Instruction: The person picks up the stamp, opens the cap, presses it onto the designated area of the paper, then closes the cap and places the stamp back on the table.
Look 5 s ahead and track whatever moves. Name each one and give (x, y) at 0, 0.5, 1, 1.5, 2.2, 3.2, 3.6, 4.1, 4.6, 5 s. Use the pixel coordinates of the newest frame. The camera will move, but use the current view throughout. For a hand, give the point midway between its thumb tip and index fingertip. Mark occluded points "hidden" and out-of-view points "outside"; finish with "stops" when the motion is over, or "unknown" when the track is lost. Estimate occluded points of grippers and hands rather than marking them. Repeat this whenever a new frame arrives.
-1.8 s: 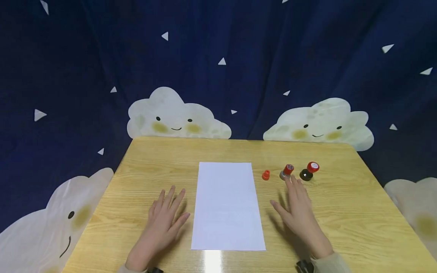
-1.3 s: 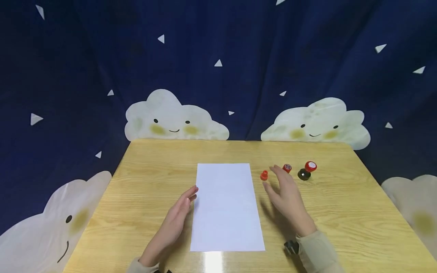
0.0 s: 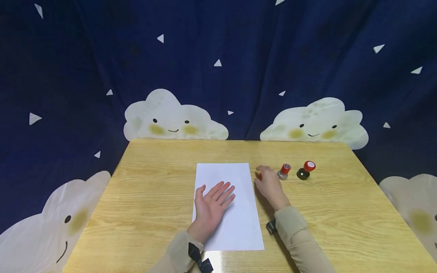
small red stamp: (260, 175) (261, 173) (260, 172) (246, 175) (230, 186) (231, 193) (233, 195) (233, 195) (235, 192) (235, 191)
small red stamp cap: hidden hidden hidden (244, 177) hidden (228, 195) stops
left hand: (217, 183) (227, 182) (227, 183) (230, 185) (233, 187) (228, 193) (229, 193) (229, 193) (229, 191) (228, 190)
right hand: (258, 174) (261, 174) (259, 172) (245, 174) (231, 186) (231, 192) (232, 195) (233, 195) (238, 194) (239, 191)

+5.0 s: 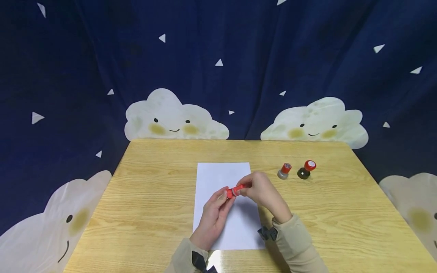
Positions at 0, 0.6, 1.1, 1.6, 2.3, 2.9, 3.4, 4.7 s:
small red stamp: (238, 190) (229, 168) (214, 165) (207, 170) stops
small red stamp cap: (229, 193) (234, 204) (235, 209) (227, 207) (225, 207) (224, 206) (221, 204) (215, 202)
left hand: (229, 189) (235, 201) (235, 205) (227, 204) (225, 204) (224, 203) (221, 201) (215, 199)
right hand: (240, 190) (229, 168) (215, 164) (209, 171) stops

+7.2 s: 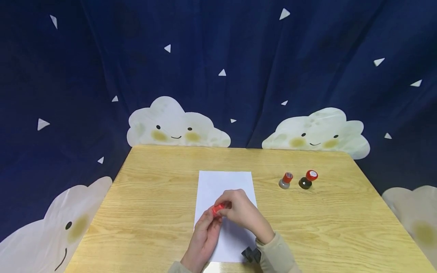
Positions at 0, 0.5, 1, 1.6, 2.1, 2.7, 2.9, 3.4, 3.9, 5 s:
small red stamp: (219, 208) (221, 208) (219, 209) (217, 209) (214, 207) (186, 196) (174, 193) (152, 188) stops
small red stamp cap: (215, 212) (218, 211) (219, 213) (216, 212) (213, 211) (186, 199) (174, 197) (152, 192) stops
left hand: (215, 208) (219, 207) (219, 208) (219, 211) (216, 209) (188, 197) (175, 194) (145, 194) (138, 197) (161, 197)
right hand: (218, 210) (219, 211) (218, 212) (217, 211) (215, 211) (187, 198) (175, 196) (154, 190) (153, 190) (173, 178)

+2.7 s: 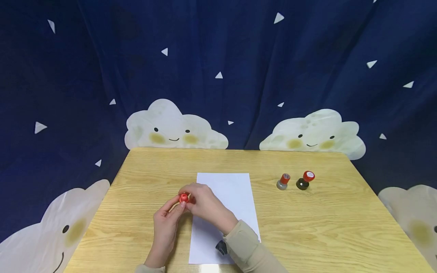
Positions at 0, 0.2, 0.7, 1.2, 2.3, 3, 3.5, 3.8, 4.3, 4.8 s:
small red stamp: (184, 197) (171, 195) (149, 190) stops
small red stamp cap: (184, 201) (171, 199) (150, 194) stops
left hand: (185, 199) (173, 196) (143, 196) (136, 199) (159, 199) (235, 192) (276, 189) (281, 189) (287, 189) (283, 184)
right hand: (184, 199) (173, 198) (152, 192) (151, 192) (170, 180) (244, 177) (282, 170) (281, 178) (282, 179) (282, 174)

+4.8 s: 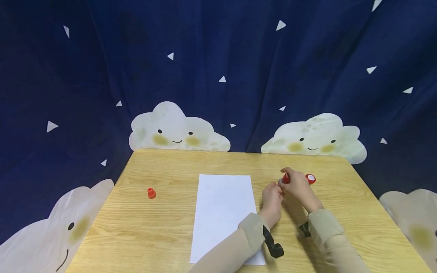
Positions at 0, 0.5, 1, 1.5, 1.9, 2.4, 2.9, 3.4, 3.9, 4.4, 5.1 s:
red and gray stamp: (285, 179) (281, 180) (262, 201) (242, 225) (233, 230) (233, 229) (232, 226) (243, 178) (216, 176) (216, 181) (220, 183)
gray stamp cap: (281, 184) (276, 183) (255, 203) (236, 227) (227, 233) (225, 233) stops
left hand: (284, 186) (277, 182) (254, 201) (236, 219) (229, 224) (227, 225) (223, 223) (220, 225) (219, 226) (220, 227) (222, 228)
right hand: (283, 177) (277, 178) (258, 201) (239, 225) (232, 230) (231, 230) (232, 225) (241, 179) (218, 175) (219, 182) (223, 184)

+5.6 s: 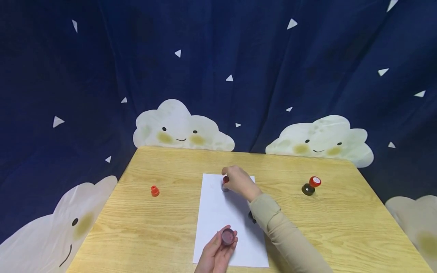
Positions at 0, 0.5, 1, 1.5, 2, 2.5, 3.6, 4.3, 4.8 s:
red and gray stamp: (225, 183) (226, 184) (225, 184) (225, 184) (225, 183) (225, 183) (226, 184) (234, 181) (230, 200)
gray stamp cap: (227, 236) (227, 235) (227, 236) (228, 236) (229, 236) (228, 236) (226, 232) (223, 218) (222, 215)
left hand: (227, 230) (227, 229) (227, 229) (227, 230) (227, 230) (226, 229) (225, 226) (222, 213) (220, 211)
right hand: (226, 181) (230, 183) (230, 184) (229, 184) (231, 183) (231, 182) (233, 184) (237, 179) (233, 198)

